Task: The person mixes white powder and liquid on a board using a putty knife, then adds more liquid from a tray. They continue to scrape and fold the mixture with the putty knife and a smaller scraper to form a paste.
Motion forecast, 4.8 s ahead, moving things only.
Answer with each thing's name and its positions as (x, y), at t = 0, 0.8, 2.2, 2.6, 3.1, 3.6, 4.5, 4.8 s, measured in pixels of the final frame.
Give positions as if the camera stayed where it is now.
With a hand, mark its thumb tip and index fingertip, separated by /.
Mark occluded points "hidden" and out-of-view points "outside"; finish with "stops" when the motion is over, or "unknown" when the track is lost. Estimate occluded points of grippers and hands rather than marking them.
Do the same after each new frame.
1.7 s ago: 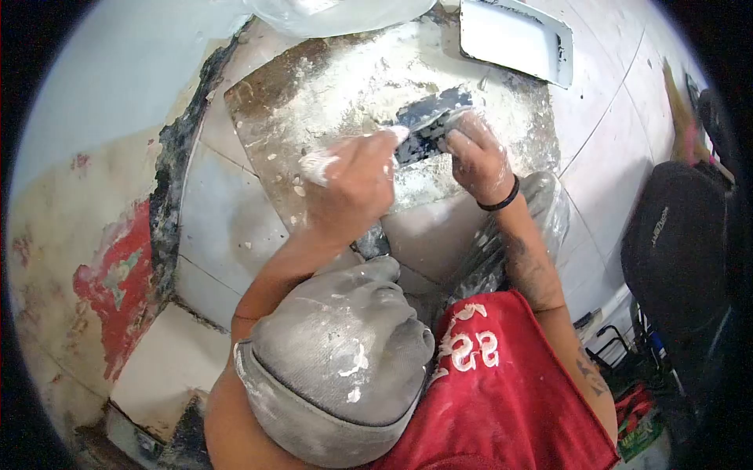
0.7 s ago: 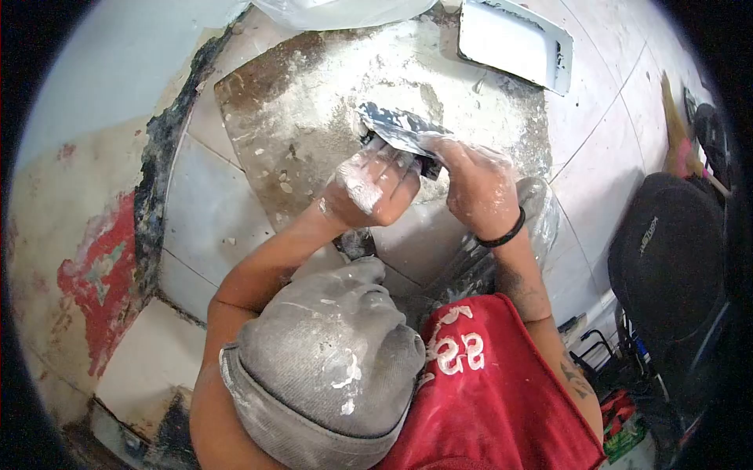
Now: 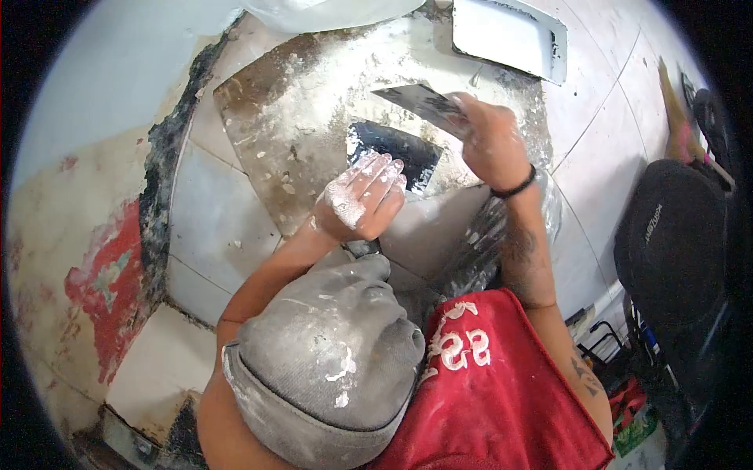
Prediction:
blue steel scraper blade: (395, 155) (396, 153) (395, 112) (373, 113) (359, 125) (360, 155) (365, 162) (370, 170)
plaster-smeared gray steel scraper blade: (428, 108) (396, 128) (427, 106) (414, 121) (409, 193) (415, 128) (389, 169) (406, 133)
left hand: (392, 192)/(394, 185) (398, 196)/(402, 189) (392, 139)/(375, 105) (372, 132)/(354, 101) (350, 118)/(350, 100) (351, 144)/(352, 129) (359, 152)/(358, 134) (361, 159)/(362, 143)
right hand: (466, 122)/(443, 98) (432, 157)/(417, 138) (422, 130)/(434, 124) (417, 146)/(428, 132) (441, 223)/(437, 215) (447, 147)/(430, 135) (431, 193)/(390, 163) (431, 153)/(402, 123)

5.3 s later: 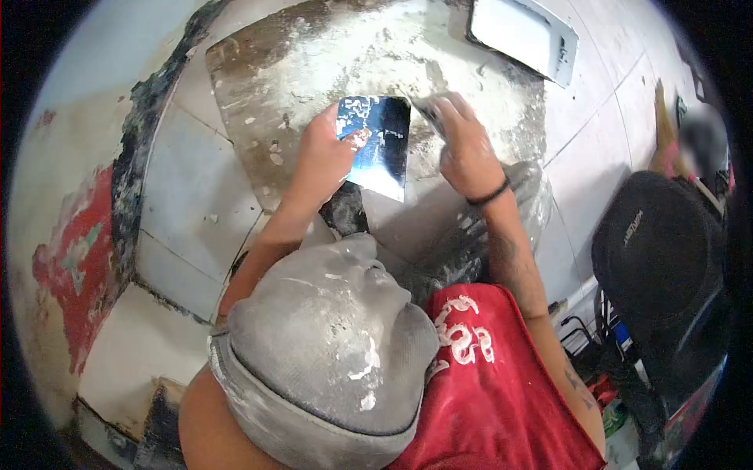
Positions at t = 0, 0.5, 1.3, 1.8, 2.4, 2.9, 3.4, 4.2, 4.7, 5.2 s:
blue steel scraper blade: (374, 143) (378, 129) (416, 172) (425, 112) (378, 84) (414, 91) (393, 124) (345, 106) (330, 105) (379, 190)
plaster-smeared gray steel scraper blade: (429, 114) (465, 108) (440, 112) (444, 105) (469, 126) (433, 121) (433, 152) (412, 153) (475, 124) (499, 114)
left hand: (367, 132)/(368, 112) (349, 136)/(345, 124) (388, 201)/(388, 195) (392, 133)/(402, 122) (364, 103)/(351, 74) (396, 120)/(396, 92) (402, 182)/(408, 170) (334, 109)/(317, 99) (318, 113)/(305, 99) (361, 171)/(362, 159)
right hand: (447, 139)/(425, 99) (489, 138)/(470, 93) (465, 125)/(441, 97) (423, 148)/(421, 138) (477, 131)/(487, 109) (424, 128)/(437, 99) (463, 181)/(441, 124) (440, 187)/(418, 138) (483, 135)/(484, 98) (520, 114)/(509, 96)

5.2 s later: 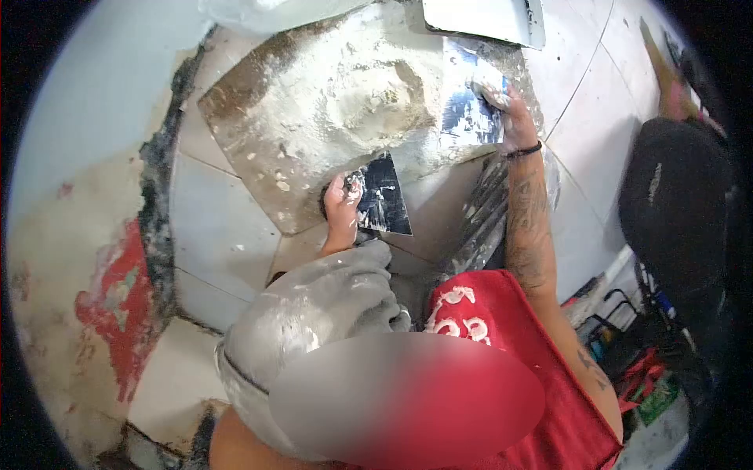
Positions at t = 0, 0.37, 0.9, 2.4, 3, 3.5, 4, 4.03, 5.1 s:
blue steel scraper blade: (379, 196) (236, 206) hidden (373, 188) (380, 185) (379, 188) stops
plaster-smeared gray steel scraper blade: (473, 96) (465, 73) (467, 91) (379, 82) (392, 107) (382, 116) (359, 106) (360, 101) (370, 103)
left hand: (358, 182)/(357, 171) (248, 234)/(248, 222) (304, 254)/(302, 244) (352, 187)/(347, 178) stops
right hand: (493, 90)/(479, 75) (478, 86)/(472, 73) (482, 101)/(483, 80) (411, 77)/(382, 74) (424, 108)/(394, 99) (412, 111)/(388, 103) (396, 103)/(367, 103) (398, 100)/(368, 99) (385, 91)/(370, 80)

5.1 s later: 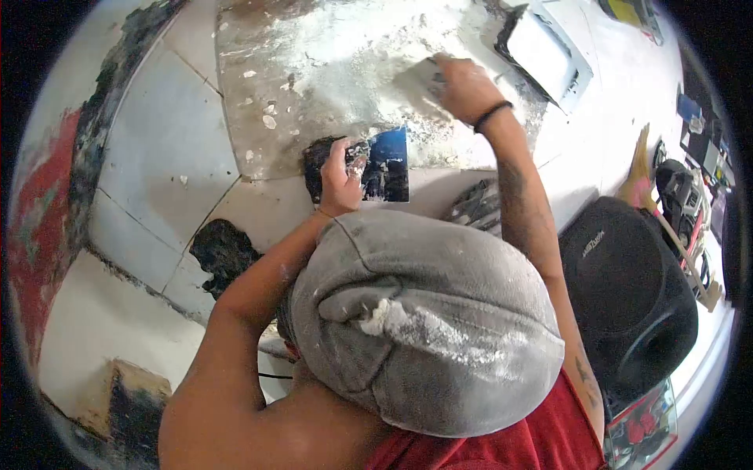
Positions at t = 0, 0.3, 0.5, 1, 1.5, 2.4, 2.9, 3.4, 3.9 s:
plaster-smeared gray steel scraper blade: (424, 82) (479, 83) (507, 101) (498, 108) (470, 86) (458, 79) (455, 83) (448, 67) (464, 80)
right hand: (448, 81)/(437, 62) (491, 85)/(492, 61) (511, 101)/(520, 92) (496, 96)/(512, 99) (482, 95)/(493, 77) (485, 93)/(463, 75) (481, 92)/(459, 72) (473, 80)/(453, 62) (506, 101)/(482, 75)

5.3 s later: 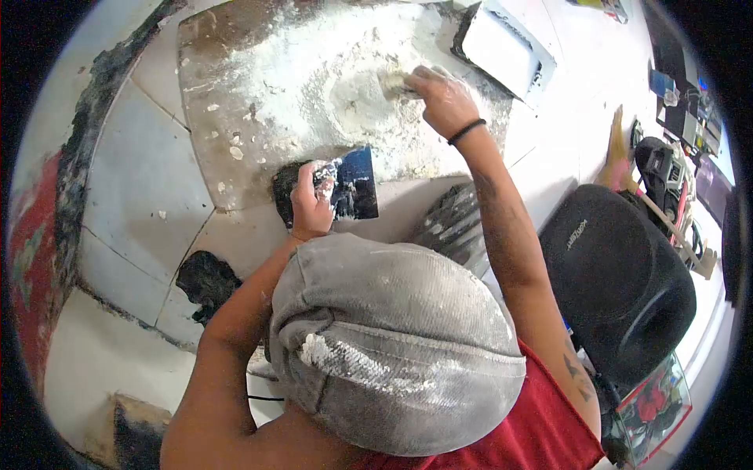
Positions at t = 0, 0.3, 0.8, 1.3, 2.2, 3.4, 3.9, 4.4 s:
right hand: (431, 93)/(408, 82) (433, 98)/(409, 84) (415, 84)/(403, 80) (432, 96)/(409, 80) (427, 91)/(411, 83) (430, 92)/(413, 81) (439, 92)/(416, 83) (427, 95)/(408, 88)

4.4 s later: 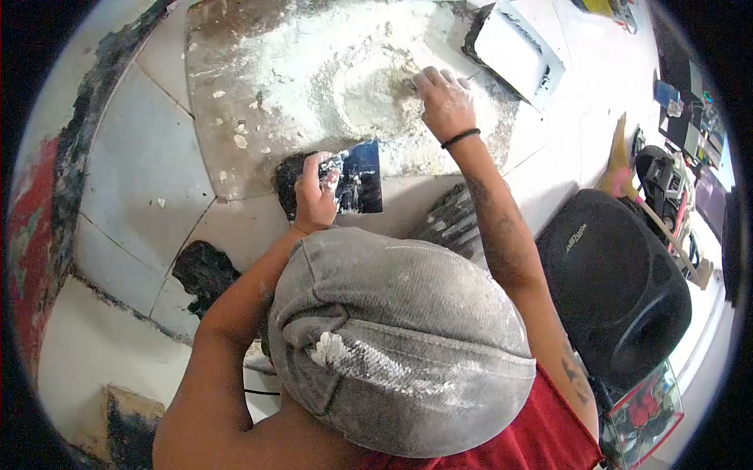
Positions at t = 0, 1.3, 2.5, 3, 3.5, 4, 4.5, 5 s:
blue steel scraper blade: (353, 179) (354, 168) (454, 120) (420, 99) (452, 86) (432, 73) (443, 75) (386, 86)
plaster-smeared gray steel scraper blade: (408, 85) (431, 92) (472, 101) (470, 122) (480, 100) (471, 101) (480, 105) (438, 125)
left hand: (331, 170)/(328, 155) (333, 157)/(325, 147) (449, 112)/(447, 95) (427, 80)/(423, 63) (447, 89)/(440, 75) (428, 74)/(420, 67) (434, 68)/(428, 62) (378, 54)/(372, 61)
right hand: (438, 92)/(419, 84) (460, 93)/(455, 88) (476, 109)/(478, 103) (481, 123)/(484, 115) (483, 116)/(480, 110) (479, 131)/(480, 131) (495, 127)/(495, 123) (461, 154)/(452, 129)

